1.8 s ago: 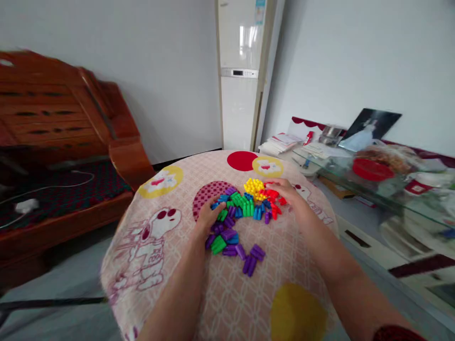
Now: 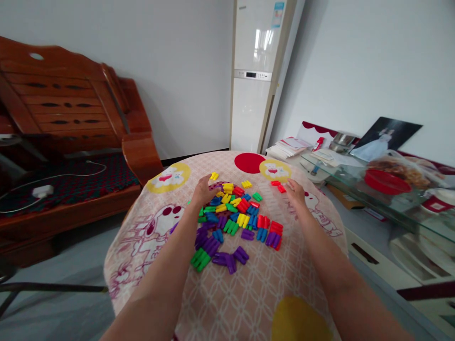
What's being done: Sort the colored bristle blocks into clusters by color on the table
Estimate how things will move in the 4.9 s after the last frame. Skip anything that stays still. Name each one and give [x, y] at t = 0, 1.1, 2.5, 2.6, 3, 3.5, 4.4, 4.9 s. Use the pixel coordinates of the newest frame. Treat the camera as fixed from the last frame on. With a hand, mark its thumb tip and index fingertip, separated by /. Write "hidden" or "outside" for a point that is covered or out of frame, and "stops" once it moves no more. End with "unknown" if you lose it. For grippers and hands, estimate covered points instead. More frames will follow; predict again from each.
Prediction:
pile of colored bristle blocks: [233, 220] [230, 234] [230, 220] [229, 220] [229, 222] stops
red bristle block: hidden hidden hidden hidden hidden [247, 205] [291, 196] [296, 196]
left hand: [218, 189]/[212, 176] [228, 232]/[231, 214] [228, 256]/[237, 233] [220, 240]/[223, 217] [215, 207]/[212, 196] [235, 191]/[236, 184] [236, 206]/[240, 200] [236, 205]/[240, 200]

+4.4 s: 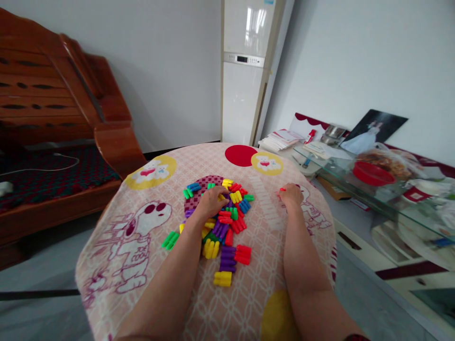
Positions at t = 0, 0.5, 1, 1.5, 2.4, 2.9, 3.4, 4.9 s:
red bristle block: [235, 188] [235, 188] [235, 188] [234, 188] [258, 196] [284, 187] stops
red bristle block: [225, 218] [225, 218] [225, 218] [225, 218] [225, 218] [225, 218] [225, 218] [282, 189]
right hand: [282, 194]/[281, 194] [289, 190]/[289, 190] [283, 179]/[285, 177] [238, 190]/[231, 191] [260, 196]/[262, 201] [285, 190]/[285, 193] [277, 189]/[277, 193] [283, 188]/[286, 189]

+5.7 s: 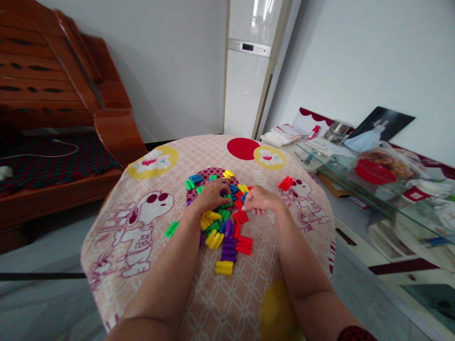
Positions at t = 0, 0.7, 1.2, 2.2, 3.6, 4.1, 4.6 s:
red bristle block: [245, 197] [276, 178] [285, 186] [290, 185] [290, 185] [290, 185] hidden
red bristle block: [253, 190] [253, 190] [253, 190] [262, 195] [284, 185] [284, 185] hidden
red bristle block: hidden [229, 196] [229, 196] [229, 196] [229, 196] [247, 192] [276, 188]
left hand: [229, 201]/[230, 196] [221, 192]/[224, 189] stops
right hand: [243, 209]/[249, 211] [277, 177]/[276, 174] [295, 182]/[294, 182] [264, 193]/[262, 193] [235, 196]/[240, 199] [245, 192]/[247, 194] [274, 189]/[275, 193]

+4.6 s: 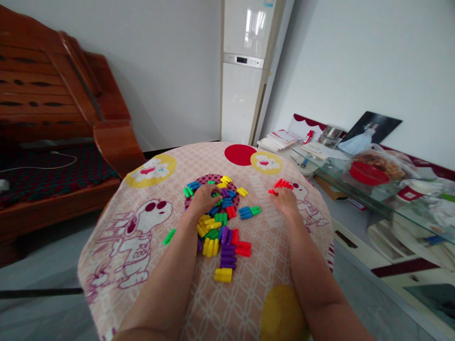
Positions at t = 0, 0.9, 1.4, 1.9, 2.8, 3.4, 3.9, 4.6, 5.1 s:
red bristle block: [243, 248] [243, 248] [243, 248] [243, 248] [244, 250] [248, 229] [295, 195] [290, 195] [283, 194]

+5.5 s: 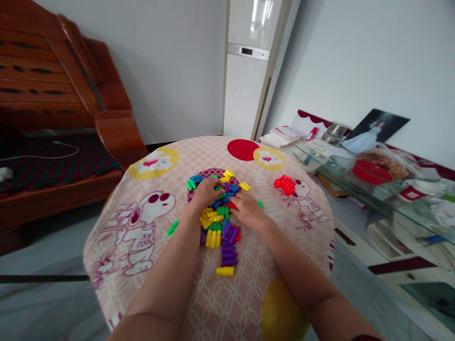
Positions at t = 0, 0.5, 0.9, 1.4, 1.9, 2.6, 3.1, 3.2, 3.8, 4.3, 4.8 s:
red bristle block: [233, 205] [240, 198] [281, 185] [286, 188] [286, 188] hidden hidden hidden hidden hidden hidden
red bristle block: [238, 234] [238, 234] [238, 234] [238, 234] [237, 220] [268, 189] [281, 190] stops
left hand: [224, 191]/[225, 189] [223, 191]/[225, 190] [223, 191]/[224, 190] [223, 191]/[224, 190] [189, 178]/[197, 173] [193, 185]/[197, 182] [194, 185]/[197, 182] [192, 184]/[196, 181] [185, 185]/[190, 182] [190, 183]/[192, 179] [195, 185]/[197, 182]
right hand: [230, 210]/[230, 206] [243, 195]/[239, 198] [284, 184]/[282, 186] [265, 194]/[264, 195] [234, 232]/[234, 224] [269, 187]/[268, 190] [284, 190]/[281, 191] [283, 189]/[281, 189] [244, 205]/[247, 213] [249, 183]/[247, 184] [239, 191]/[234, 183]

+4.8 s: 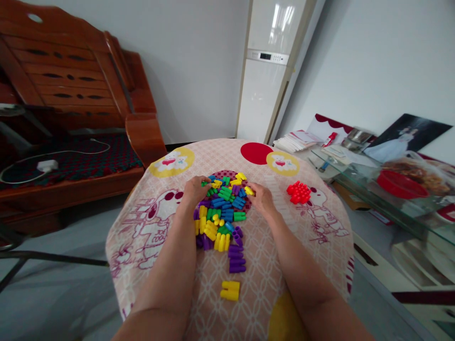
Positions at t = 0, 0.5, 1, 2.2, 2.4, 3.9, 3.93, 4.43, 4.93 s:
yellow bristle block: [250, 190] [252, 187] [262, 181] stops
yellow bristle block: [241, 176] [241, 176] [241, 176] [241, 176] [240, 176] [245, 177] [246, 176] [260, 181] [259, 183]
right hand: [250, 194]/[246, 186] [260, 186]/[260, 189] [264, 183]/[261, 180] [236, 183]/[235, 176] [235, 183]/[234, 181] [249, 179]/[249, 181] [251, 178]/[250, 180] [263, 181]/[262, 181] [233, 187]/[232, 191]

